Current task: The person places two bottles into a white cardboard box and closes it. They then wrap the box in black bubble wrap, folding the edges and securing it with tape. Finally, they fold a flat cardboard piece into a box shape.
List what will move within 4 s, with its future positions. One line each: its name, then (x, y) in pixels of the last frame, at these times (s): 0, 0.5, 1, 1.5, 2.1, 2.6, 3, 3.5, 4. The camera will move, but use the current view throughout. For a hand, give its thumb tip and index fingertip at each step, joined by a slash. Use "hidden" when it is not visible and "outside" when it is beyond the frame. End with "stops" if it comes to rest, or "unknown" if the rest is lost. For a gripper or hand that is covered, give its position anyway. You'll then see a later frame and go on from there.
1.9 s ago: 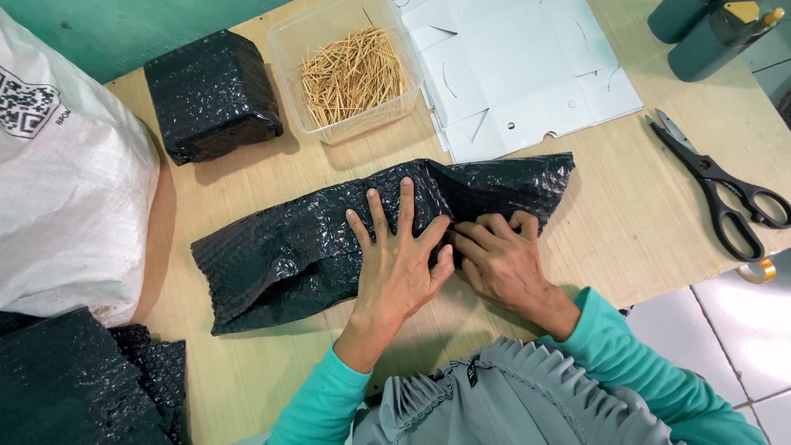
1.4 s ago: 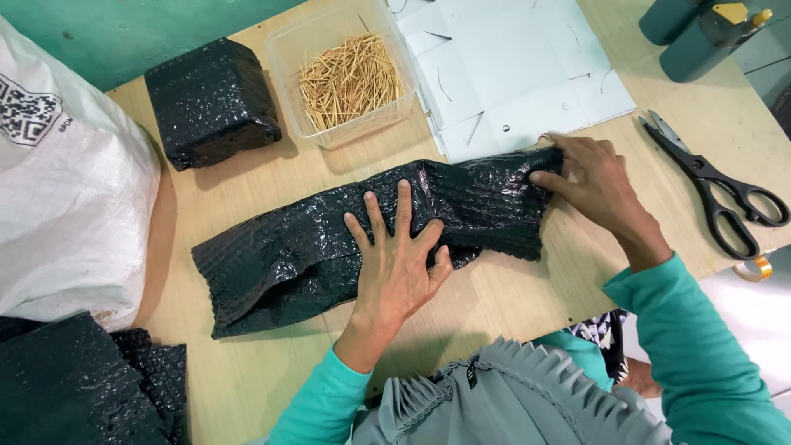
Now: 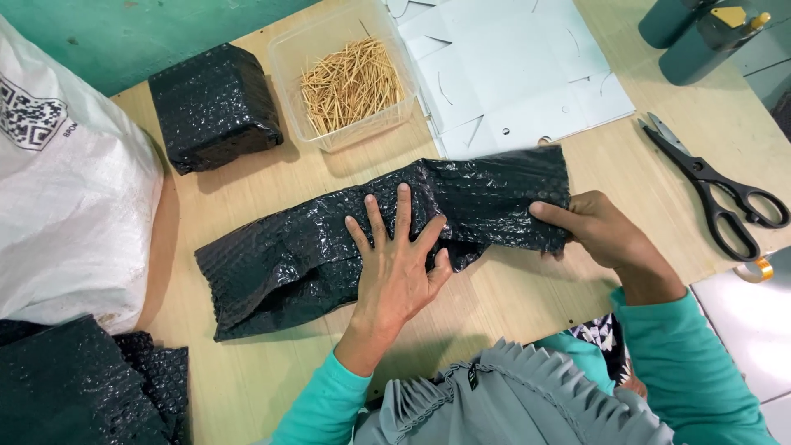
black bubble wrap package: (395, 235) (395, 232) (393, 231) (392, 231) (388, 235) (350, 249) (334, 254) (328, 255) (324, 276)
left hand: (442, 253)/(442, 219) (442, 253)/(442, 215) (443, 253)/(441, 218) (442, 254)/(437, 229) (441, 254)/(436, 228) (448, 264)/(413, 215) (420, 245)/(346, 184) (369, 254)/(338, 195) (343, 306)/(350, 245)
right hand: (539, 204)/(543, 232) (535, 199)/(535, 206) (529, 193)/(531, 190) (524, 194)/(548, 197) (518, 186)/(534, 177) (446, 206)/(450, 184) (380, 213)/(372, 172) (382, 208)/(365, 193) (395, 309)/(376, 293)

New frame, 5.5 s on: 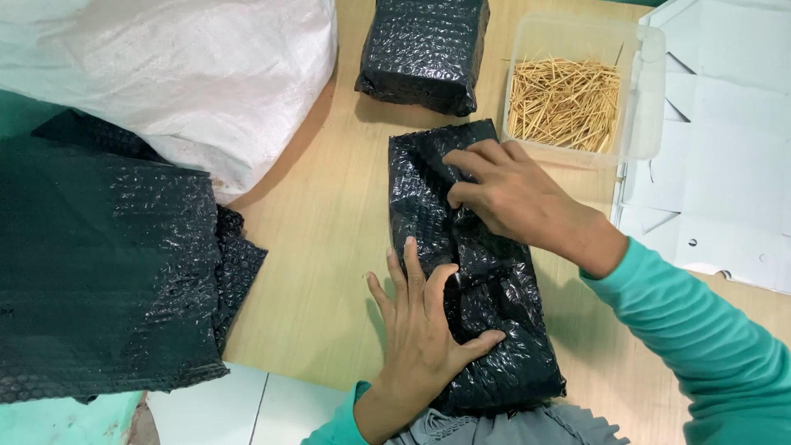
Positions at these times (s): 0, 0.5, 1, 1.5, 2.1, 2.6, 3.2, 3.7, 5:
black bubble wrap package: (476, 278) (478, 276) (477, 284) (474, 286) (476, 292) (492, 328) (494, 338) (490, 334) (528, 283)
left hand: (504, 330)/(453, 270) (504, 330)/(463, 270) (502, 331)/(466, 265) (503, 330)/(463, 264) (503, 334)/(463, 265) (504, 338)/(455, 268) (491, 334)/(447, 255) (459, 320)/(471, 299) (473, 359)/(478, 325)
right hand: (472, 200)/(459, 200) (458, 192)/(448, 188) (424, 239)/(415, 234) (447, 184)/(444, 182) (454, 187)/(454, 175) (493, 276)/(487, 247) (506, 384)/(497, 360) (508, 343)/(483, 343) (613, 292)/(563, 284)

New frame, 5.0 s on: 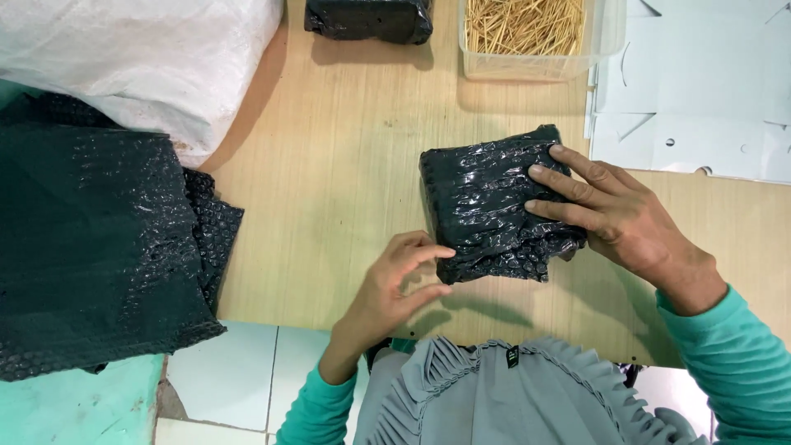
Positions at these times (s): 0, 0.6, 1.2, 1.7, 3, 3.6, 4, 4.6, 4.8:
black bubble wrap package: (497, 206) (502, 206) (511, 195) (511, 191) (739, 260) outside outside (789, 290) (788, 287)
left hand: (447, 286)/(449, 253) (465, 285)/(465, 266) (512, 246)/(521, 249) (507, 226)/(519, 222) (745, 313)/outside (781, 336)/outside stops
right hand: (586, 206)/(532, 202) (582, 208)/(532, 203) (595, 216)/(537, 206) (584, 227)/(539, 207) (733, 338)/(775, 304) outside (766, 380)/(782, 383) outside outside

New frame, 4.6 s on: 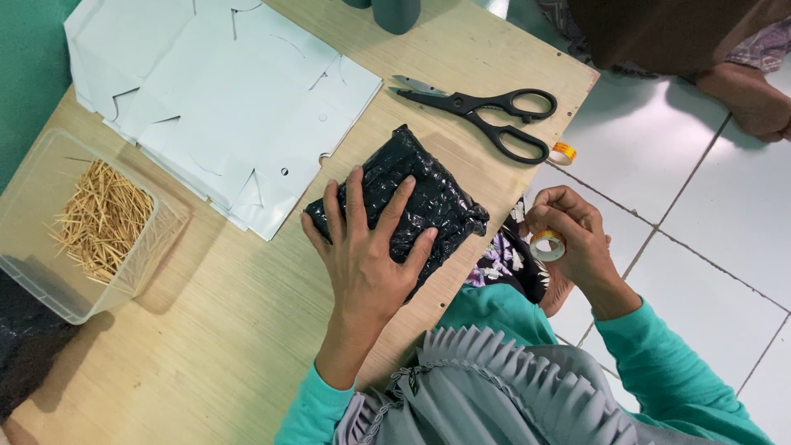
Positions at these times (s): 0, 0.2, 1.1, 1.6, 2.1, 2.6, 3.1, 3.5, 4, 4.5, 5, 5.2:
black bubble wrap package: (399, 210) (397, 209) (381, 228) (372, 230) (385, 226) (392, 222) (392, 220) (391, 221) (391, 219) (403, 216) stops
small clear tape roll with yellow core: (548, 245) (552, 263) (423, 243) (423, 238) (414, 232) (398, 226) (394, 229) (396, 231) (410, 232) (450, 292) (452, 286) (447, 283)
left hand: (435, 232)/(410, 181) (434, 231)/(408, 181) (389, 248)/(400, 206) (359, 182)/(384, 192) (347, 160)/(356, 167) (354, 161)/(355, 173) (360, 165)/(344, 159) (367, 177)/(371, 157) (382, 215)/(376, 179) (397, 214)/(383, 179) (414, 216)/(384, 178) (414, 216)/(384, 178)
right hand: (540, 214)/(537, 216) (538, 235)/(535, 232) (397, 215)/(390, 203) (389, 218)/(378, 211) (381, 210)/(367, 194) (369, 211)/(360, 178) (367, 215)/(355, 186) (372, 217)/(357, 178) (412, 233)/(389, 209) (439, 291)/(423, 269) (436, 287)/(435, 268) (434, 288)/(432, 272)

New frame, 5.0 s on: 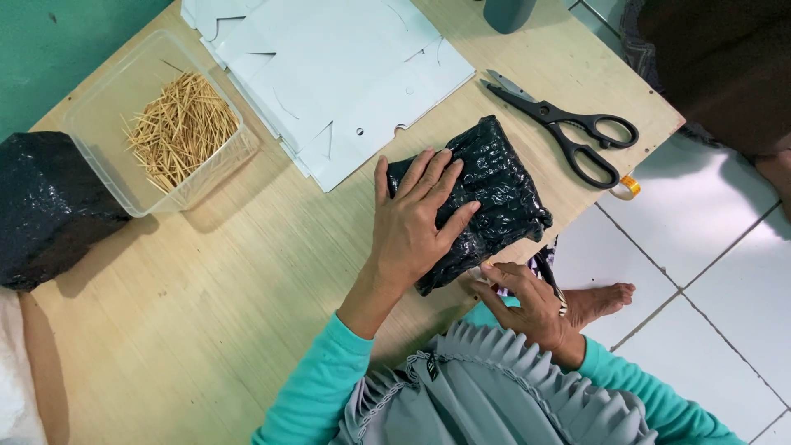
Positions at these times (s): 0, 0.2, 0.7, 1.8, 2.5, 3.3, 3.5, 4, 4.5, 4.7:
black bubble wrap package: (470, 201) (467, 201) (412, 211) (401, 212) stops
black scissors: (555, 117) (555, 117) (555, 117) (545, 119) (595, 144) (504, 303) (483, 300) (467, 294) (532, 286) (599, 160)
small clear tape roll with yellow core: (492, 283) (488, 279) (384, 292) (393, 299) (377, 316) (363, 318) (360, 319) (361, 321) (395, 344) (498, 278)
left hand: (479, 205)/(460, 162) (479, 206)/(460, 162) (413, 216)/(411, 178) (410, 321)/(387, 301) (396, 306)/(402, 301) (393, 310)/(401, 303) (396, 313)/(402, 303) (397, 313)/(403, 301) (443, 341)/(446, 342) (536, 274)/(537, 275)
right hand: (474, 281)/(481, 262) (472, 281)/(477, 264) (397, 308)/(382, 289) (571, 150)/(570, 113) (588, 221)/(590, 149) (548, 361)/(525, 285) (524, 317)/(496, 279) (510, 341)/(480, 272) (580, 346)/(547, 258) (611, 233)/(628, 151)

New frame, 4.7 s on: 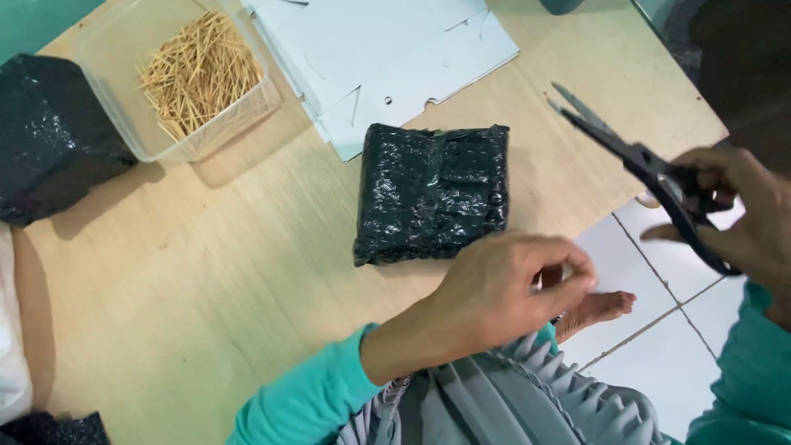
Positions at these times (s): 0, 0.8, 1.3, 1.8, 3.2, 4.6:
black bubble wrap package: (433, 193) (433, 193) (433, 193) (433, 193) (441, 194) (398, 214)
black scissors: (648, 167) (591, 90) stops
small clear tape roll with yellow core: (551, 277) (620, 156) (699, 205) (663, 231) (641, 220) (641, 220)
left hand: (587, 277)/(584, 279) (618, 157)/(625, 144) (705, 181)/(696, 185) (659, 203)/(642, 212) (513, 271)/(514, 237) (320, 300)/(287, 231)
right hand: (648, 244)/(681, 162) (641, 133)/(643, 91) (664, 217)/(707, 165) (646, 232)/(669, 237) (566, 247)/(565, 233) (453, 292)/(422, 255)

